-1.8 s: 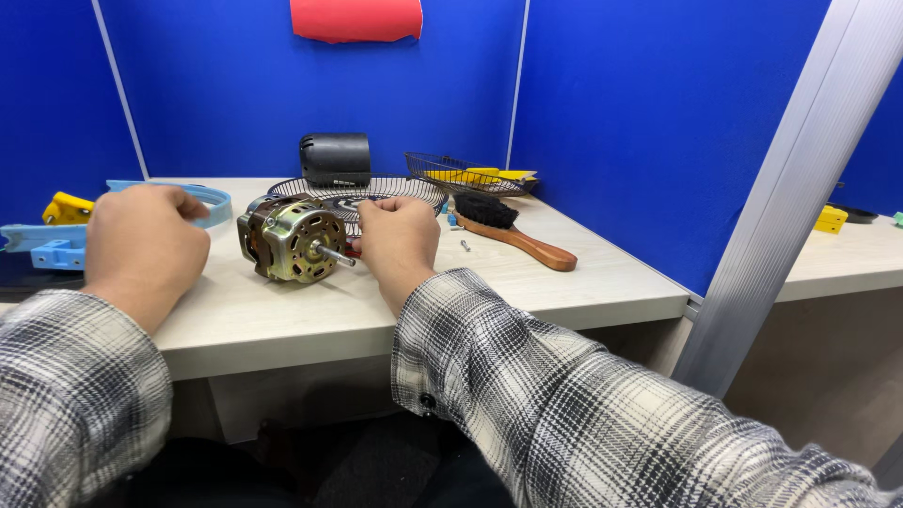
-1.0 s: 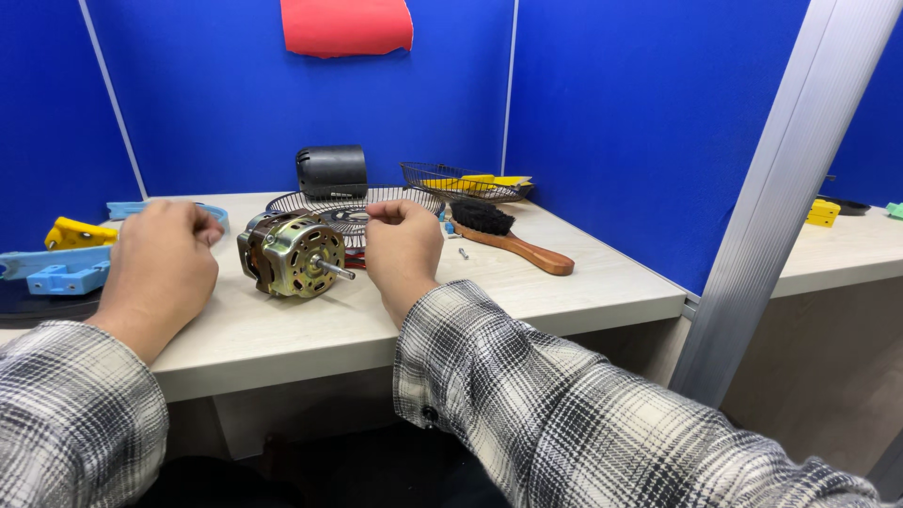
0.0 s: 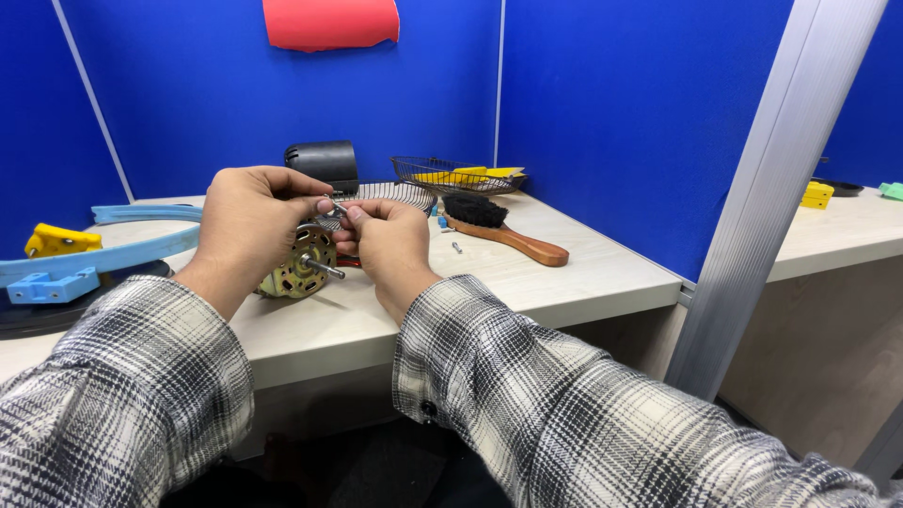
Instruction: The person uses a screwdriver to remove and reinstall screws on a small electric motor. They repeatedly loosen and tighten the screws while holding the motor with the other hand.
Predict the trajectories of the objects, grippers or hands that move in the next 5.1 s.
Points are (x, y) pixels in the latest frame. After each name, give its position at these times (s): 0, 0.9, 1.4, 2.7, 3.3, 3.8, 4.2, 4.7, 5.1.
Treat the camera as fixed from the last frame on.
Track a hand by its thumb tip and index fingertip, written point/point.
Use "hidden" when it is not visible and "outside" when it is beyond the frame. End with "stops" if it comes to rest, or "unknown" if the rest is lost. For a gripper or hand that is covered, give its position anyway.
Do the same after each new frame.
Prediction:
right hand: (350, 205)/(340, 210) (344, 209)/(334, 211) (344, 205)/(332, 212) (336, 214)/(334, 213) (336, 208)/(334, 203) (340, 202)/(327, 221) stops

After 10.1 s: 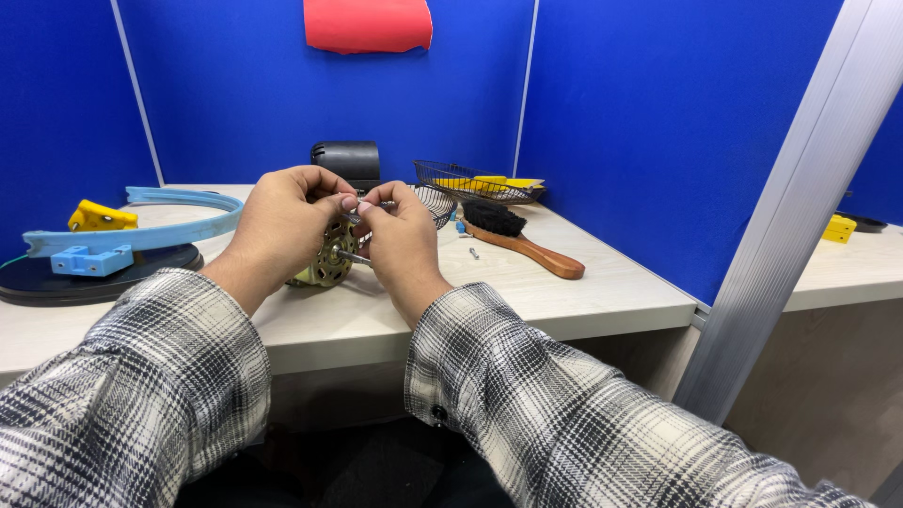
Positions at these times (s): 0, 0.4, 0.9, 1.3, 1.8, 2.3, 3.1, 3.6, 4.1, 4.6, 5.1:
small brass-colored electric motor: (330, 260) (330, 260) (330, 260) (330, 260) (330, 260) (330, 260) (302, 238) (306, 236) (283, 232) stops
red and black screwdriver: hidden hidden hidden hidden hidden hidden (371, 247) (372, 249) (388, 210) (381, 221) (379, 223)
small metal screw with nut: (353, 213) (355, 205) (354, 210) (359, 207) (361, 204) (361, 200) (427, 228) (416, 240) (404, 254) stops
left hand: (350, 197)/(351, 202) (346, 195)/(348, 199) (351, 198)/(351, 203) (353, 198)/(353, 203) (351, 198)/(353, 203) (352, 198)/(353, 202) (330, 246)/(244, 180) (323, 267)/(269, 210) (307, 258)/(249, 202) (306, 233)/(266, 197) (307, 229)/(258, 196)
right hand: (364, 199)/(361, 207) (368, 203)/(364, 210) (361, 197)/(356, 202) (359, 205)/(359, 205) (360, 200)/(361, 200) (365, 198)/(361, 203) (440, 223)/(449, 233) (371, 262)/(376, 225) (417, 213)/(421, 230) (422, 213)/(414, 239) (425, 212)/(409, 243)

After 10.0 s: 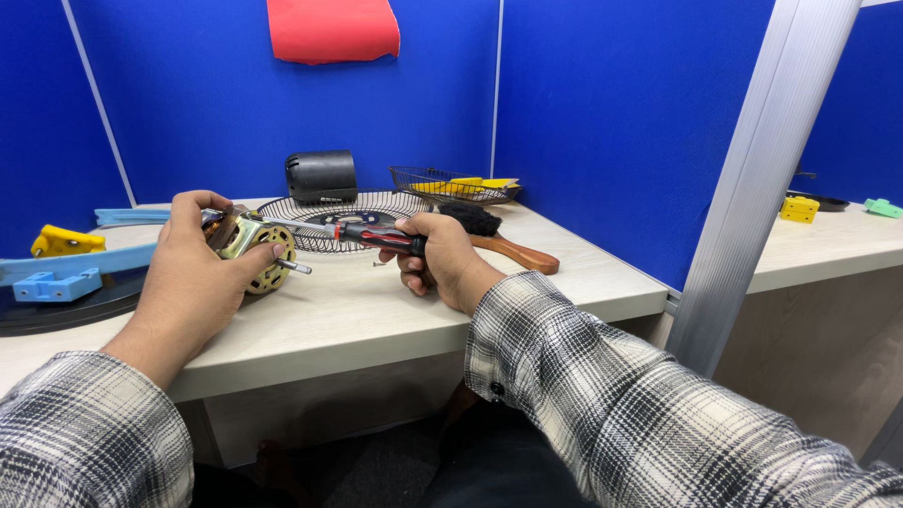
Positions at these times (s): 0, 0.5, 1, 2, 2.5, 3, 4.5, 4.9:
red and black screwdriver: (356, 233) (356, 232) (354, 234) (343, 246) (336, 250) (350, 250) (354, 226) (355, 231)
right hand: (407, 220)/(387, 257) (406, 219)/(388, 257) (389, 221)/(366, 255) (344, 233)/(337, 275) (339, 249)/(347, 270) (358, 231)/(347, 273) (380, 207)/(398, 200) (384, 214)/(412, 216)

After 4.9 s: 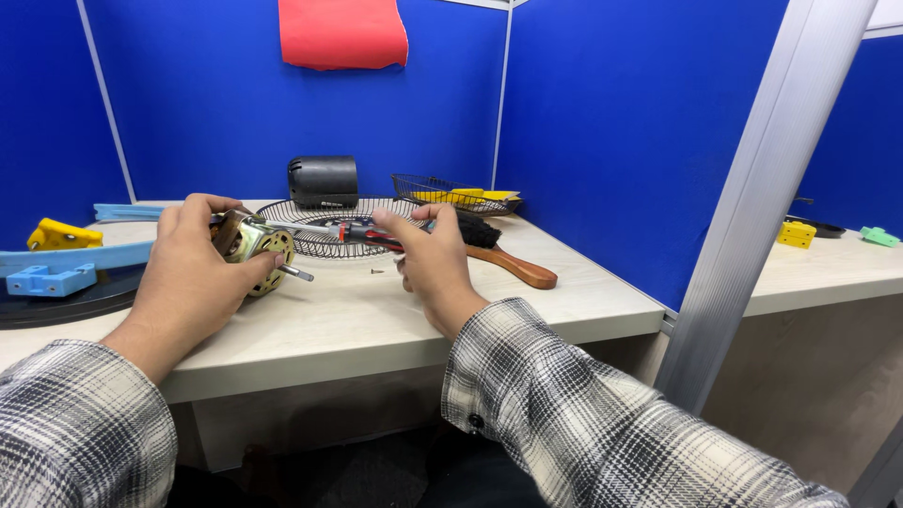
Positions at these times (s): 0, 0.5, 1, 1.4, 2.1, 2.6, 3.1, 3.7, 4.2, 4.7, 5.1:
left hand: (278, 258)/(231, 212) (280, 255)/(230, 212) (278, 258)/(218, 210) stops
right hand: (386, 218)/(414, 221) (399, 211)/(398, 250) (400, 208)/(401, 245) (392, 205)/(394, 242) (389, 212)/(399, 236) (384, 247)/(412, 224) (397, 217)/(390, 243) (376, 248)/(393, 230) (376, 236)/(399, 233) (381, 221)/(386, 237) (376, 241)/(399, 219)

